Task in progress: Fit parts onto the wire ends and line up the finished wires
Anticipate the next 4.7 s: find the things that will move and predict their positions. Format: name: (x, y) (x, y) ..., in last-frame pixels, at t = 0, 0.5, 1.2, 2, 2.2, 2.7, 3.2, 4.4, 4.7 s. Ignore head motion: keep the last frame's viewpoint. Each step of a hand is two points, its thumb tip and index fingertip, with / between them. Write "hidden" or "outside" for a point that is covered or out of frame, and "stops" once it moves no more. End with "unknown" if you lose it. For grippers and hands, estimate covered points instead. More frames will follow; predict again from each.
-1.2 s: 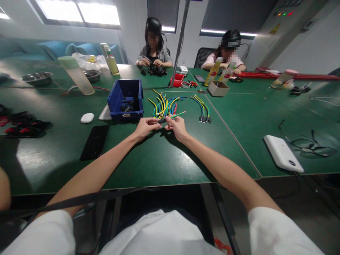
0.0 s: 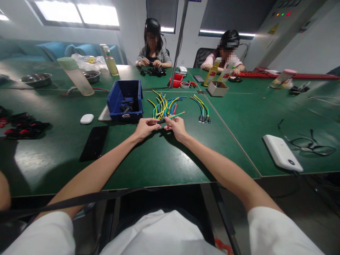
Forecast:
green wire with dark end cap: (173, 116) (173, 117) (173, 117) (172, 116) (174, 114) (178, 108) (187, 104) (210, 105) (209, 106)
right hand: (165, 117)/(166, 120) (164, 118)/(166, 120) (165, 118)/(166, 120) (166, 117)/(170, 113) (169, 116)/(173, 111) (175, 111)/(174, 108) (187, 107)/(185, 103) (210, 109)/(210, 108) (209, 112)/(208, 112)

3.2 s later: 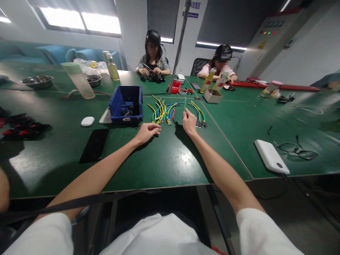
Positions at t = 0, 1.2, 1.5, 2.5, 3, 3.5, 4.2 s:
green wire with dark end cap: (185, 109) (206, 111) (205, 111) (200, 112) (201, 112) (200, 112) hidden
left hand: (160, 130)/(161, 129) (159, 129)/(160, 130) (159, 130)/(160, 130) (152, 124)/(155, 122) (138, 115)/(137, 117) stops
right hand: (185, 112)/(183, 109) (206, 115)/(206, 113) (205, 117)/(204, 118) (204, 119)/(202, 118) (204, 118)/(202, 117) (204, 117)/(203, 117) (202, 115)/(201, 113)

